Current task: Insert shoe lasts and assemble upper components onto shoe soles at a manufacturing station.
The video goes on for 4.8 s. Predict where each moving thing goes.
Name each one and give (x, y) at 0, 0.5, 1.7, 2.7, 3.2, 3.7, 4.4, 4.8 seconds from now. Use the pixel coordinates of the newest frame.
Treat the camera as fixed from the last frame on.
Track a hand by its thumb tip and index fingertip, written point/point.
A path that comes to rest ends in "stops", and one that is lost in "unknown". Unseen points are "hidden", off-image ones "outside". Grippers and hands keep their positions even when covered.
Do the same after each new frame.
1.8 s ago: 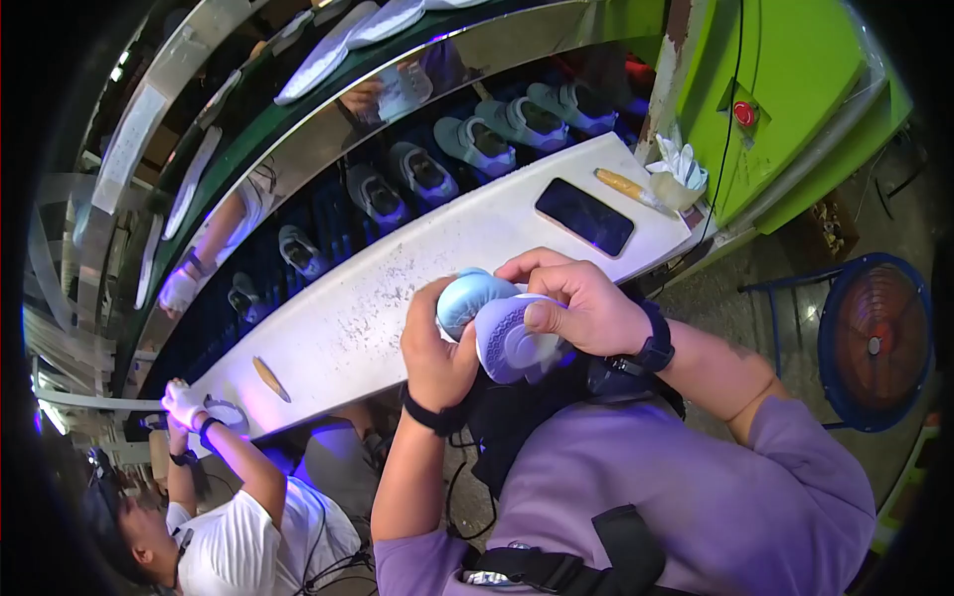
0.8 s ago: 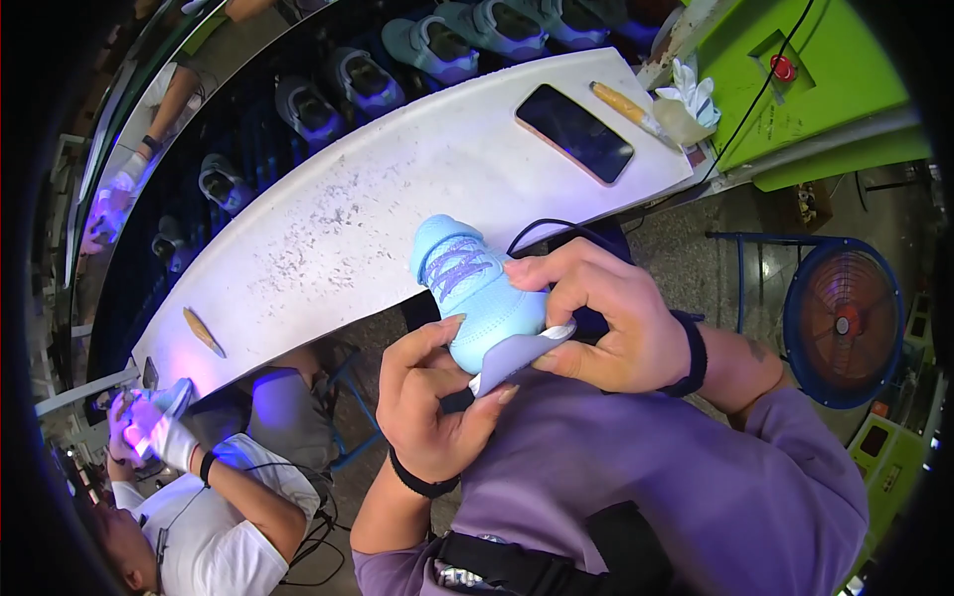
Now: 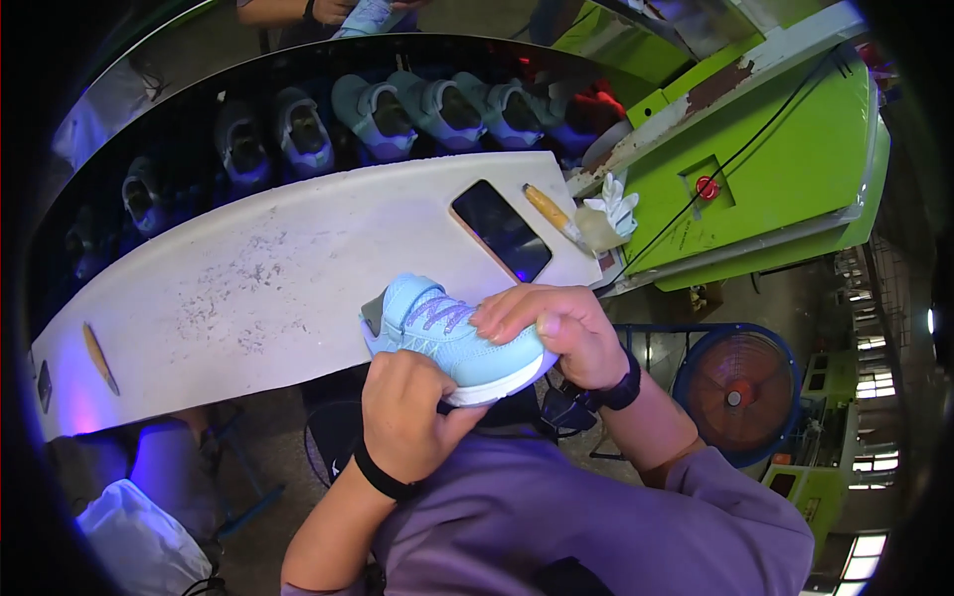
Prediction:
light blue shoe upper on last: (444, 331) (437, 333) (302, 385) (281, 253) (267, 287) (280, 292) (365, 326) (329, 339)
purple and white shoe sole: (499, 387) (483, 366) (313, 448) (335, 222) (346, 212) (316, 254) (383, 387) (353, 380)
left hand: (478, 400)/(448, 390) (446, 397)/(415, 363) (315, 476)/(249, 392) (325, 318)/(286, 248) (270, 319)/(247, 262) (334, 340)/(281, 285) (380, 406)/(325, 300) (324, 416)/(268, 312)
right hand: (538, 322)/(494, 340) (619, 304)/(458, 301) (334, 438)/(341, 401) (310, 291)/(287, 155) (331, 221)/(324, 159) (327, 310)/(287, 193) (405, 378)/(403, 273) (401, 383)/(370, 285)

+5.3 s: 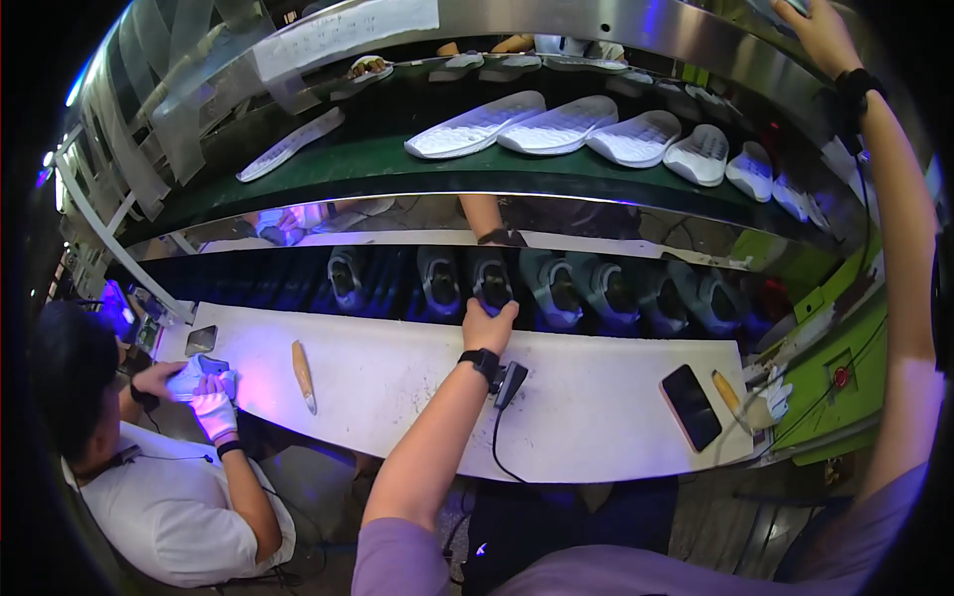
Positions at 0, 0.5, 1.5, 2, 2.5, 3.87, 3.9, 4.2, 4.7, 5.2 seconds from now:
light blue shoe upper on last: (492, 280) (475, 286) (540, 423) (606, 415) (697, 462) (682, 462) (681, 461) (678, 451) (618, 483) (640, 477)
purple and white shoe sole: (559, 127) (559, 127) (704, 392) (670, 468) (638, 488) (676, 508) (679, 506) (673, 492) (569, 521) (591, 539)
left hand: (515, 304)/(483, 295) (488, 292)/(470, 279) (529, 466)/(541, 431) (590, 419)/(577, 389) (665, 516)/(637, 499) (664, 511)/(655, 499) (663, 510)/(653, 497) (670, 500)/(653, 482) (582, 541)/(569, 506) (596, 553)/(589, 506)
right hand: (767, 1)/outside (569, 135)/(556, 96) (786, 381)/(777, 361) (722, 461)/(712, 465) (697, 489)/(685, 485) (729, 464)/(695, 470) (731, 461)/(696, 469) (718, 474)/(693, 457) (598, 525)/(612, 493) (600, 543)/(621, 526)

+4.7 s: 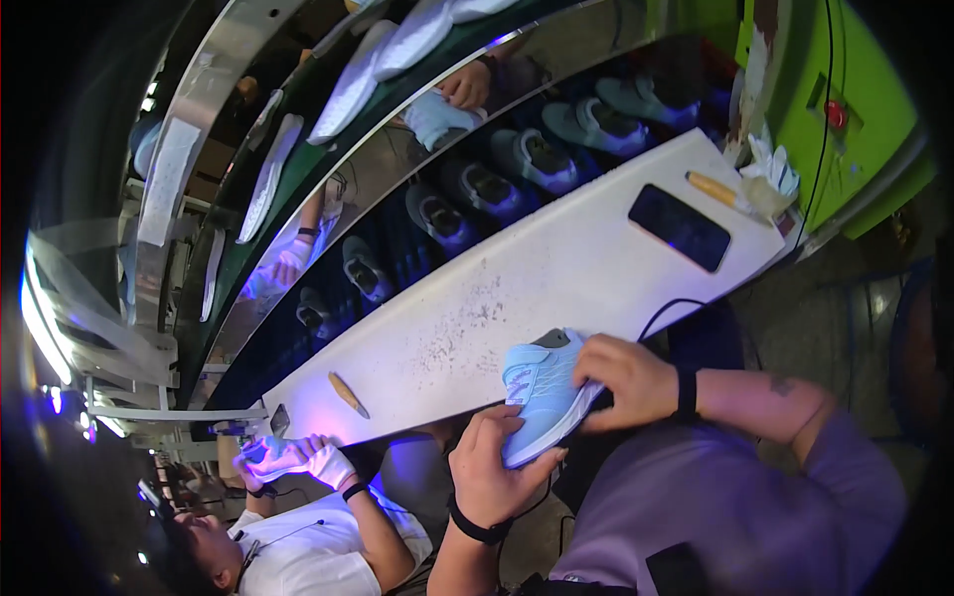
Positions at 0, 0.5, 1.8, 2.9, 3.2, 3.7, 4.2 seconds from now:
light blue shoe upper on last: (543, 387) (550, 386) (508, 311) (481, 344) (531, 311) (531, 371) (507, 255)
purple and white shoe sole: (559, 428) (572, 443) (553, 293) (490, 291) (539, 267) (544, 412) (576, 314)
left hand: (559, 452)/(516, 424) (577, 462)/(532, 419) (529, 341)/(482, 290) (508, 361)/(468, 331) (572, 333)/(506, 304) (555, 440)/(500, 368) (567, 589)/(568, 557)
right hand: (585, 424)/(583, 385) (586, 446)/(596, 422) (519, 300)/(485, 225) (498, 337)/(458, 261) (546, 300)/(490, 231) (578, 390)/(549, 337) (626, 333)/(587, 223)

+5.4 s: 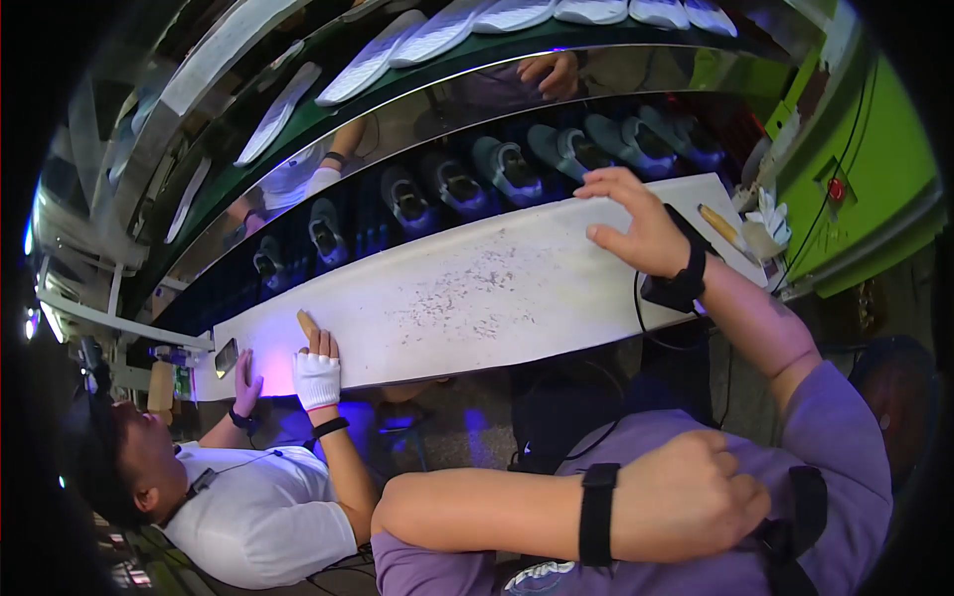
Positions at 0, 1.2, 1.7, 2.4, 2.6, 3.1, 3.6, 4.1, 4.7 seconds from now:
light blue shoe upper on last: (507, 168) (507, 168) (507, 168) (507, 168) (507, 168) (434, 232) (477, 302) (471, 284) (460, 317)
purple and white shoe sole: hidden hidden hidden hidden (283, 122) (283, 122) (282, 117) (363, 125) (607, 295)
left hand: (730, 521)/(728, 504) (570, 487)/(580, 467) (614, 496)/(623, 468) (423, 338)/(424, 342) (438, 376)/(431, 373) (397, 387)/(379, 374) (438, 373)/(403, 328) (440, 355)/(414, 309) (473, 314)/(438, 297)
right hand: (596, 232)/(584, 198) (667, 476)/(636, 460) (815, 527)/(766, 528) (504, 291)/(492, 283) (438, 267)/(445, 228) (397, 225)/(402, 221) (276, 158)/(297, 130) (416, 128)/(435, 121) (631, 282)/(628, 274)

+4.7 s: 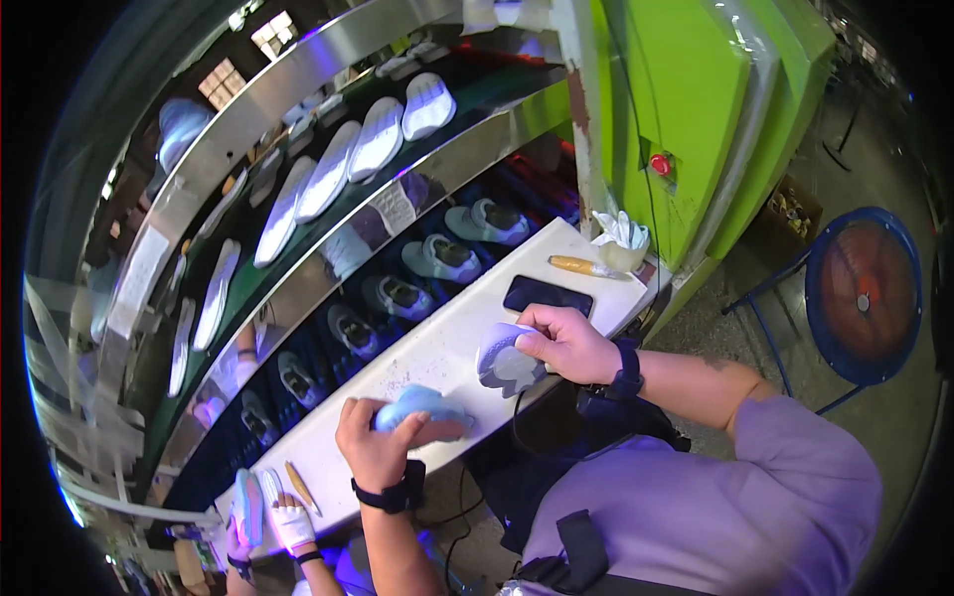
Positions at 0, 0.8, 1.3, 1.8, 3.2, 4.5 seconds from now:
light blue shoe upper on last: (420, 414) (437, 404) (455, 393) (490, 392) (564, 366) (451, 483)
purple and white shoe sole: (510, 359) (742, 338) (531, 387) (504, 412) (528, 377) (465, 471)
left hand: (417, 412)/(387, 409) (431, 409)/(414, 390) (462, 389)/(436, 371) (506, 431)/(477, 433) (547, 398)/(506, 397) (466, 483)/(424, 458)
right hand: (516, 345)/(515, 339) (809, 231)/(799, 250) (531, 355)/(538, 366) (507, 411)/(517, 398) (527, 348)/(518, 363) (484, 461)/(480, 432)

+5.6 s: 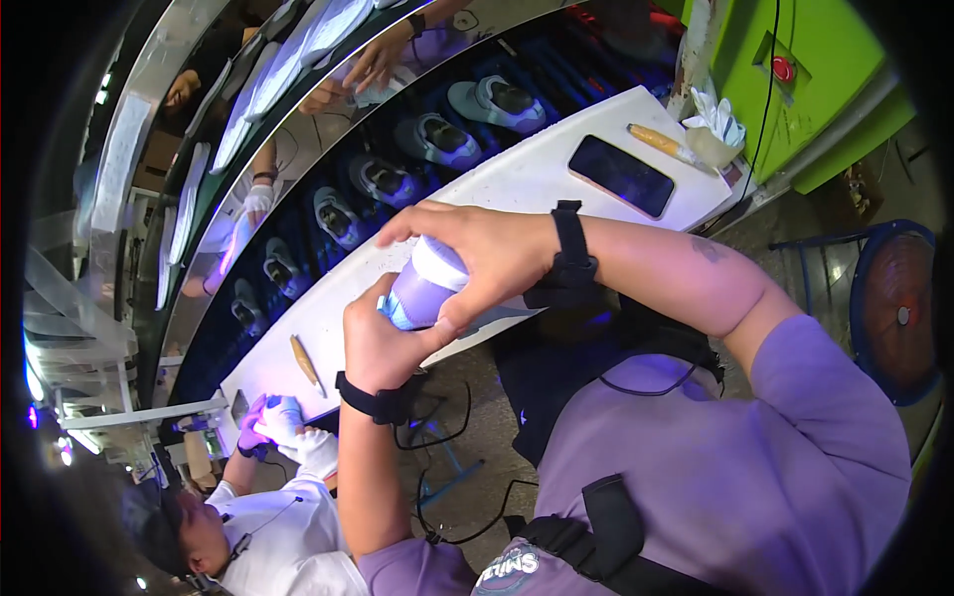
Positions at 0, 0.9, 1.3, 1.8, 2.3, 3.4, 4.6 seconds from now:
light blue shoe upper on last: (414, 298) (424, 293) (467, 282) (447, 327) hidden hidden hidden
purple and white shoe sole: (441, 264) (435, 252) (483, 239) (472, 358) hidden hidden hidden
light blue shoe upper on last: (383, 179) (383, 179) (383, 179) (383, 179) (383, 179) (350, 217) (549, 231)
purple and white shoe sole: hidden hidden hidden hidden (231, 131) (232, 134) (572, 283)
left hand: (459, 321)/(418, 290) (464, 308)/(425, 288) (501, 291)/(448, 272) (468, 379)/(419, 337) (384, 251)/(381, 250) (360, 244)/(350, 217) (540, 296)/(505, 274)
right hand: (451, 322)/(391, 240) (448, 293)/(391, 229) (484, 265)/(431, 204) (512, 352)/(463, 284) unknown

